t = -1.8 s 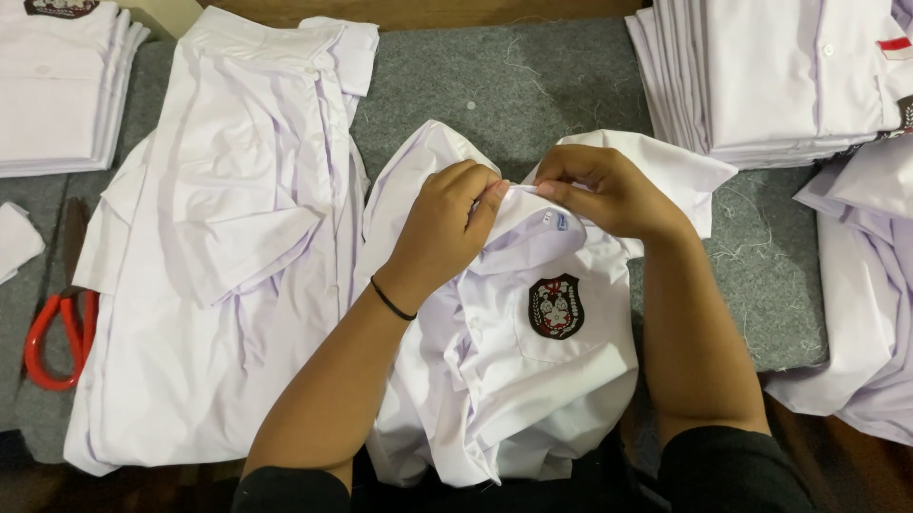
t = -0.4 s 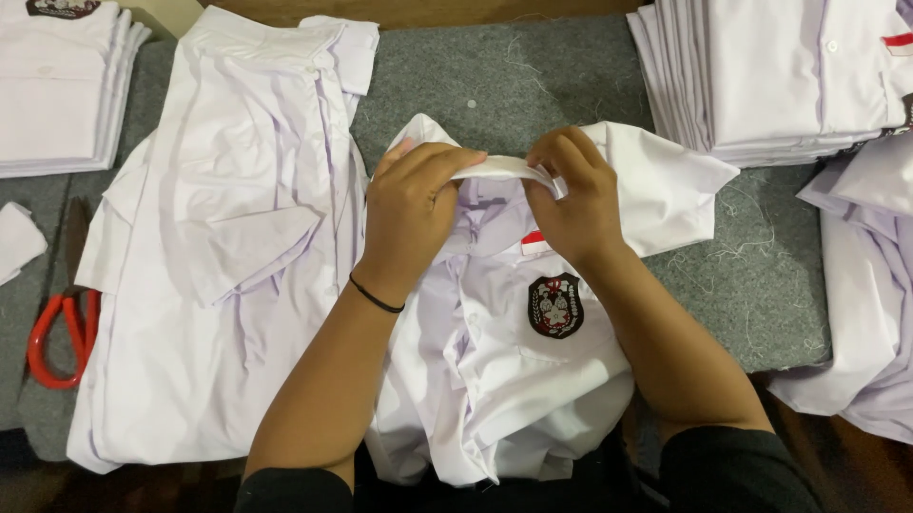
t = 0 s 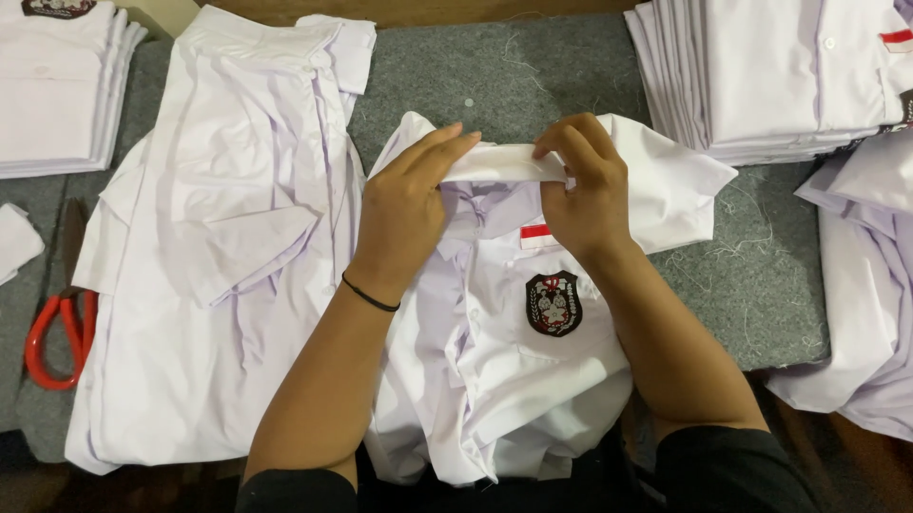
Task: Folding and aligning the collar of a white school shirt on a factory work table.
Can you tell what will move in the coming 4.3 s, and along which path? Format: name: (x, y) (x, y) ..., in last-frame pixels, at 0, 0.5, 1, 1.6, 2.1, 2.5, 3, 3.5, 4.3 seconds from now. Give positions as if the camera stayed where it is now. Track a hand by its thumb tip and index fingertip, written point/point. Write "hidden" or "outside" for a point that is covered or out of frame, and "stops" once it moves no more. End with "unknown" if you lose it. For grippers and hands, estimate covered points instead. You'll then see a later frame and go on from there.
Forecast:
left hand: (429, 163)/(478, 141) (423, 181)/(463, 160) (454, 161)/(479, 164) (419, 149)/(453, 119) (412, 149)/(438, 133) (434, 175)/(445, 131) (457, 157)/(441, 161) (532, 212)/(517, 189) (523, 222)/(515, 214)
right hand: (559, 161)/(538, 157) (547, 173)/(531, 157) (514, 170)/(499, 159) (537, 146)/(527, 112) (549, 145)/(526, 130) (549, 126)/(523, 145) (538, 123)/(547, 150) (531, 133)/(546, 161) (520, 145)/(541, 171)

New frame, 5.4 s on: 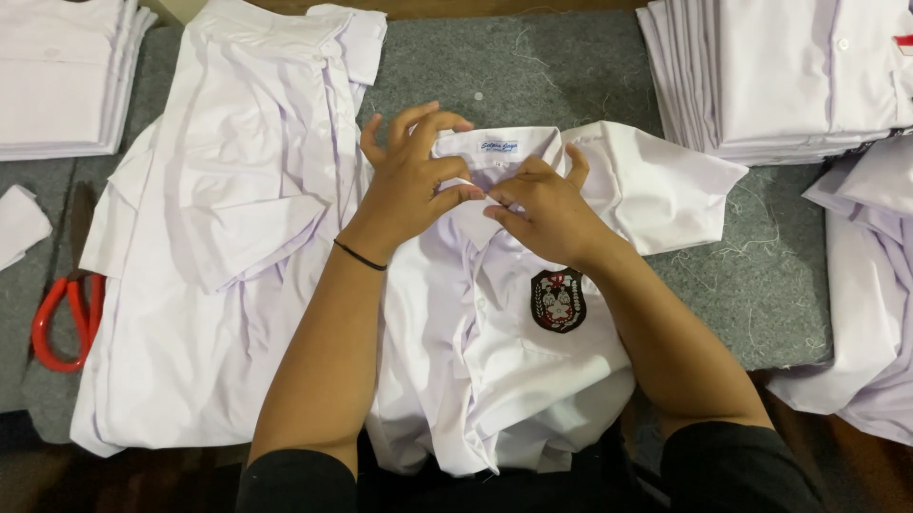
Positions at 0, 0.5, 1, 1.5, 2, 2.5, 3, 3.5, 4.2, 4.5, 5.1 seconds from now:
left hand: (488, 190)/(461, 186) (457, 171)/(449, 159) (458, 169)/(442, 170) (458, 175)/(442, 155) (467, 174)/(454, 158) (463, 183)/(461, 168) (474, 170)/(483, 162) (512, 185)/(500, 142) (467, 171)/(484, 174) (462, 178)/(482, 178) (500, 179)/(504, 155)
right hand: (493, 212)/(493, 202) (493, 208)/(499, 206) (482, 207)/(490, 205) (480, 211)/(498, 210) (493, 168)/(500, 149) (491, 173)/(507, 173) (501, 167)/(513, 171) (514, 163)/(520, 166) (508, 161)/(514, 175) (508, 158)/(511, 176) (515, 155)/(521, 163)

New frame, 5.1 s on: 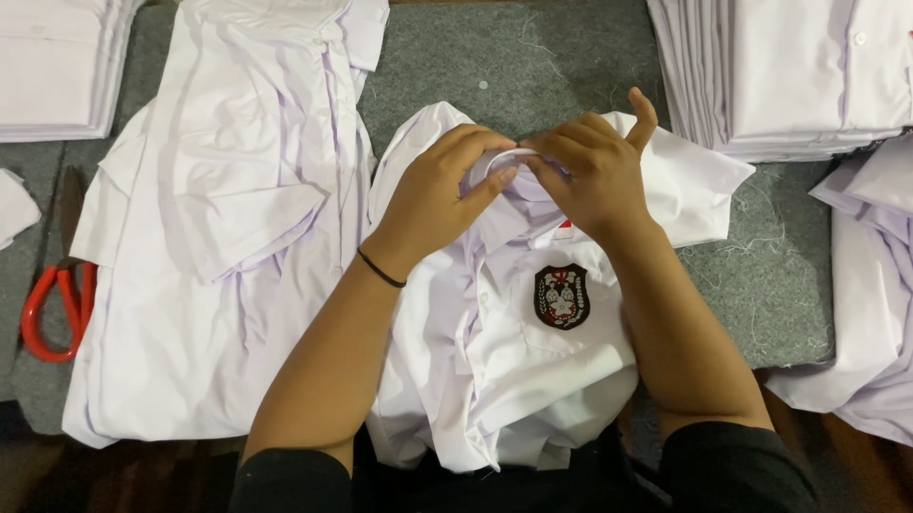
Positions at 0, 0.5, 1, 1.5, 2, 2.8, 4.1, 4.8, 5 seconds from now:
white school shirt with badge: (506, 296) (509, 297) (512, 295) (514, 290) (513, 252) (496, 287) (509, 276) (502, 269) (502, 271)
left hand: (510, 172)/(514, 146) (481, 147)/(464, 134) (453, 121)/(442, 99) (470, 140)/(435, 106) (427, 52)/outside (452, 356)/(429, 335) (498, 152)/(473, 148) (467, 156)/(472, 142) (472, 157)/(476, 140)
right hand: (524, 147)/(530, 155) (558, 123)/(554, 103) (560, 129)/(570, 111) (568, 111)/(582, 98) outside (480, 111)/(502, 115) (499, 156)/(492, 133) (496, 153)/(489, 149) (498, 147)/(501, 145)

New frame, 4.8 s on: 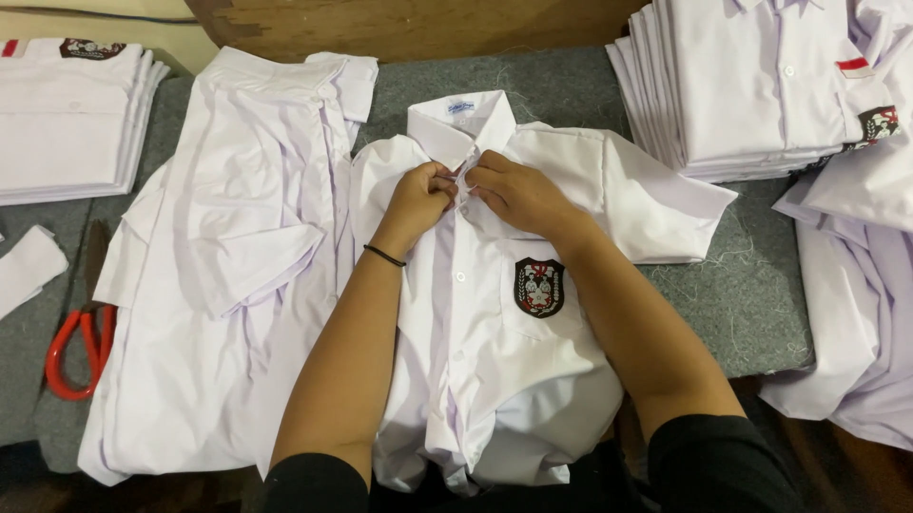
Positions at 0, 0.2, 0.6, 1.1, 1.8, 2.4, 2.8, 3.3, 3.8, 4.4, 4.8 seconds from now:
white school shirt with badge: (489, 294) (489, 295) (491, 298) (484, 303) (487, 305) (495, 315) (538, 328) (535, 320) (533, 325) (536, 332) (531, 333)
left hand: (452, 194)/(456, 181) (456, 194)/(460, 179) (480, 228)/(474, 217) (475, 376)/(451, 393) (449, 389)/(431, 404) (397, 399)/(393, 399) (371, 427)/(372, 432) (412, 430)/(375, 456) (400, 428)/(375, 452) (387, 452)/(375, 462) (342, 453)/(334, 466)
right hand: (476, 189)/(470, 187) (477, 184)/(479, 182) (491, 159)/(480, 153) (456, 129)/(483, 144) (546, 162)/(549, 154) (612, 308)/(626, 317) (714, 219)/(722, 239) (690, 267)/(703, 287) (670, 280)/(671, 289) (668, 294)/(665, 301) (672, 298)/(676, 300)

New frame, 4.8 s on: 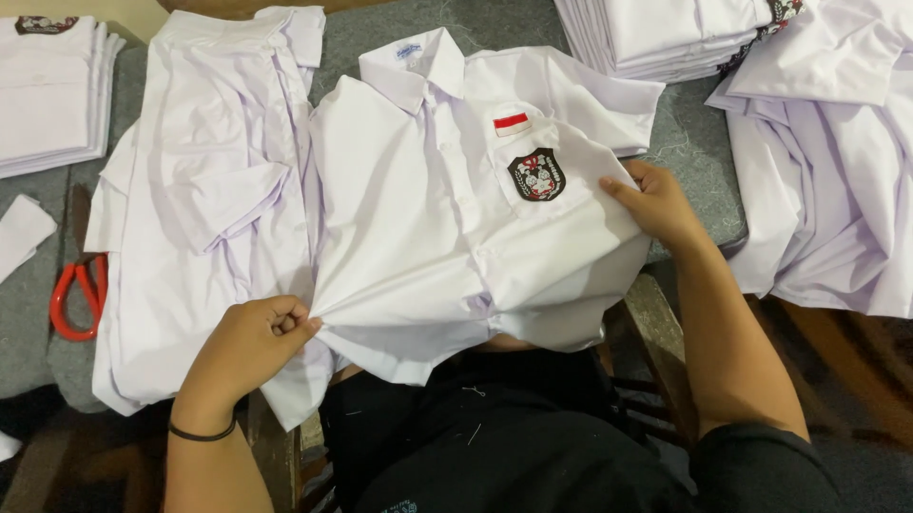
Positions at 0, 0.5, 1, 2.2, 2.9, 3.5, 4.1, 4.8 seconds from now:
left hand: (317, 326)/(312, 341) (475, 353)/(476, 343) (494, 350)/(489, 342) (475, 325)/(471, 312) (478, 332)/(471, 332) (462, 343)/(450, 350) (450, 347)/(428, 361) (454, 346)/(433, 359)
right hand: (605, 181)/(611, 185) (603, 184)/(605, 177) (474, 273)/(467, 262) (495, 291)/(498, 283) (595, 174)/(599, 169) (637, 147)/(645, 141) (661, 121)/(664, 126) (653, 147)/(668, 134)

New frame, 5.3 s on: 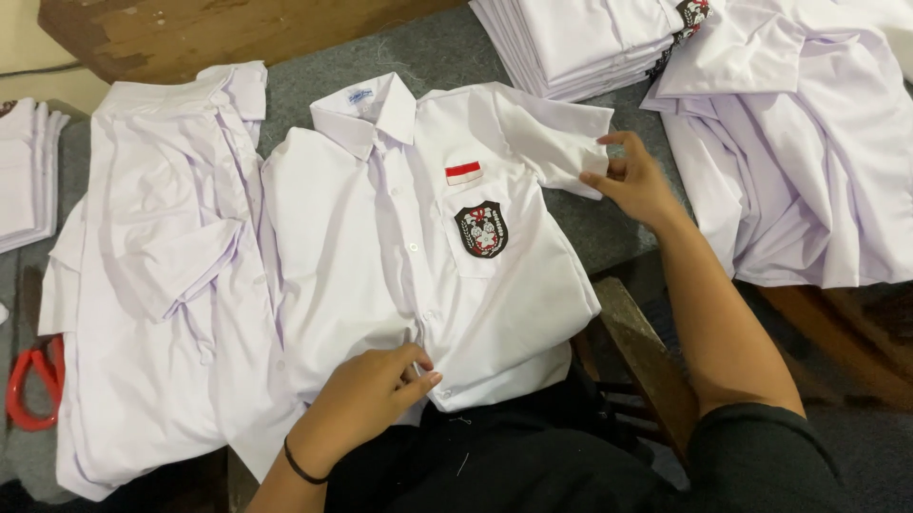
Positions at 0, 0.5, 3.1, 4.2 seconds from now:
white school shirt with badge: (425, 249) (409, 269) (402, 178) (348, 251)
left hand: (437, 377)/(427, 379) (364, 192)/(358, 169) (213, 248)/(217, 231) (154, 363)/(160, 361)
right hand: (586, 177)/(601, 149) (440, 286)/(417, 278) outside (513, 80)/(523, 87)

